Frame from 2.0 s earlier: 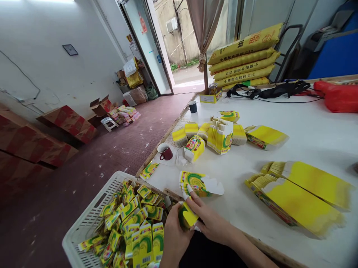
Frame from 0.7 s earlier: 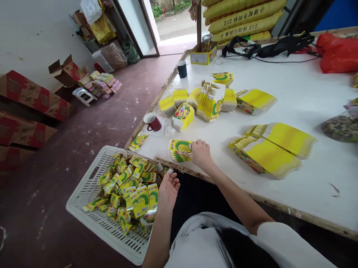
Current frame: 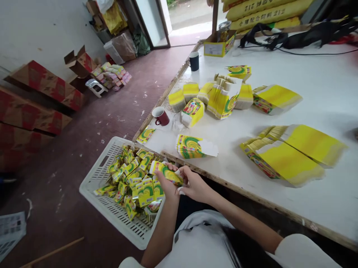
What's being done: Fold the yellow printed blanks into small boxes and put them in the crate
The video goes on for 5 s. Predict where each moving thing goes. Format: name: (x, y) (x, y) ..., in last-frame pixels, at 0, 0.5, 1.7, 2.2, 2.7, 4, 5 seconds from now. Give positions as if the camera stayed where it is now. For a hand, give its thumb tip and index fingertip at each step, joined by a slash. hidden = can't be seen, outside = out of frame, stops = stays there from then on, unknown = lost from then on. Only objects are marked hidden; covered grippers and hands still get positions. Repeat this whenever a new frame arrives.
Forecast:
yellow printed box blank: (167, 173) (184, 175) (183, 175) hidden hidden hidden hidden
yellow printed box blank: (196, 147) (196, 147) (196, 147) (192, 147) (182, 170) hidden hidden
left hand: (153, 170)/(169, 168) (169, 187)/(167, 162) (188, 184)/(180, 169) (164, 172)/(156, 168) (189, 180)/(178, 163) (160, 193)/(149, 185) (153, 179)/(144, 174)
right hand: (179, 188)/(180, 177) (196, 173)/(190, 180) (192, 179)/(184, 175) (191, 156)/(193, 147) (187, 171)/(176, 163) (189, 176)/(182, 167) (200, 151)/(201, 147)

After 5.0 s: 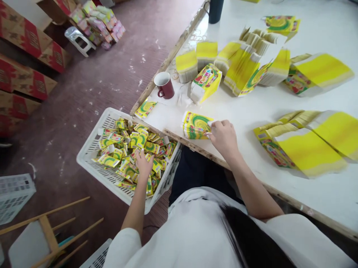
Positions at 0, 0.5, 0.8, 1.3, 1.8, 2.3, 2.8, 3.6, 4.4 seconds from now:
yellow printed box blank: (200, 125) (187, 141) (170, 154) (187, 156) (199, 161) (193, 154) (191, 156) hidden hidden
yellow printed box blank: hidden (204, 127) (204, 127) (204, 127) (204, 127) (204, 127) (204, 127) (201, 126) (182, 151)
left hand: (152, 155)/(143, 149) (166, 157)/(173, 135) (154, 154)/(177, 147) (161, 156)/(171, 140) (204, 167)/(195, 149) (192, 162)/(186, 146) (193, 163)/(184, 148) (175, 149)/(172, 147) (182, 154)/(182, 149)
right hand: (209, 132)/(210, 128) (198, 150)/(202, 145) (182, 170)/(187, 160) (204, 152)/(200, 157) (198, 154)/(191, 143) (197, 157)/(189, 142) (191, 165)/(192, 147) (201, 129)/(210, 127) (189, 162)/(191, 155)

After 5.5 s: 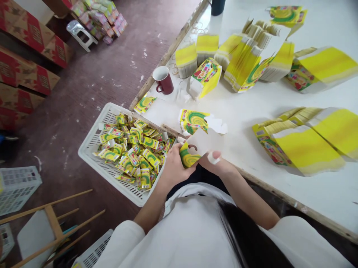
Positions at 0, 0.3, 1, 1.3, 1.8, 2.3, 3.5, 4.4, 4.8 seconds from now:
yellow printed box blank: (194, 150) (193, 155) (187, 154) (188, 151) hidden hidden hidden hidden hidden
yellow printed box blank: (200, 121) (200, 121) (200, 121) (200, 121) (197, 122) (179, 142) (198, 155) (189, 154) (146, 148)
left hand: (194, 161)/(184, 143) (195, 163)/(189, 143) (188, 159)/(183, 144) (190, 159)/(186, 144) (141, 147)/(140, 141) (171, 148)/(178, 138) (196, 162)/(192, 143) (190, 162)/(186, 146) (150, 149)/(154, 143)
right hand: (209, 150)/(181, 141) (191, 151)/(182, 137) (189, 156)/(182, 141) (192, 160)/(188, 154) (202, 126)/(206, 124) (192, 150)/(195, 144) (195, 149)/(194, 133) (193, 161)/(189, 157) (195, 139)/(199, 126)

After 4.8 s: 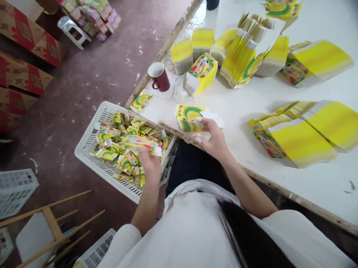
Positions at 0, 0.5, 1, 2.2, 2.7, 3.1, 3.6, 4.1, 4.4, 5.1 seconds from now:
yellow printed box blank: (195, 117) (186, 122) (172, 143) (184, 152) (187, 153) (183, 152) (179, 151) (144, 142) stops
yellow printed box blank: hidden (196, 116) (196, 116) (196, 116) (196, 116) (196, 116) (196, 116) (196, 116) (192, 116) (169, 145)
left hand: (147, 147)/(151, 141) (165, 141)/(175, 137) (167, 142)/(175, 140) unknown
right hand: (192, 136)/(195, 122) (194, 132)/(197, 126) (180, 154)/(184, 147) (186, 153)/(177, 139) (193, 158)/(185, 153) (182, 148)/(182, 127) (188, 152)/(184, 152) (192, 130)/(195, 119) (196, 119)/(200, 117) (181, 157)/(184, 150)

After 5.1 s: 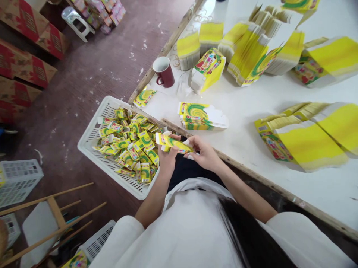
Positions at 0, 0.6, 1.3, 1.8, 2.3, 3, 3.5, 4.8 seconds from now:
yellow printed box blank: (174, 143) (179, 145) (184, 146) (193, 151) (188, 146) (186, 147) (182, 148) hidden
yellow printed box blank: (201, 114) (201, 114) (201, 114) (201, 114) (201, 114) (201, 114) (201, 114) (192, 115)
left hand: (176, 144)/(176, 136) (175, 146)/(172, 142) (195, 158)/(179, 136) (194, 159)/(187, 146) (188, 153)/(182, 139) (184, 155)/(178, 141) (185, 155)/(180, 141) (189, 149)/(183, 135)
right hand: (183, 156)/(187, 148) (183, 153)/(185, 151) (192, 147)/(187, 130) (185, 150)/(177, 138) (191, 147)/(182, 132) (186, 154)/(188, 134) (188, 153)/(181, 151) (199, 124)/(201, 119)

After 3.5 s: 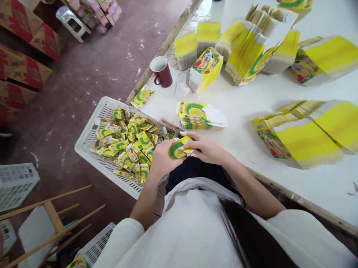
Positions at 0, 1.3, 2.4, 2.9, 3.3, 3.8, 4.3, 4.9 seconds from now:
yellow printed box blank: (200, 114) (191, 115) (185, 145) (189, 148) (186, 146) (182, 146) hidden hidden
yellow printed box blank: hidden hidden (202, 115) (202, 115) (202, 115) (202, 115) (194, 112) (173, 145)
left hand: (185, 155)/(179, 141) (188, 149)/(182, 134) (190, 158)/(180, 141) (190, 157)/(184, 143) (186, 155)/(181, 140) (182, 153)/(173, 139) (162, 144)/(173, 143) unknown
right hand: (187, 153)/(181, 151) (198, 124)/(200, 119) (185, 151)/(182, 141) (186, 152)/(177, 136) (190, 150)/(181, 144) (186, 153)/(188, 133) (198, 119)/(202, 117) (181, 156)/(186, 148)

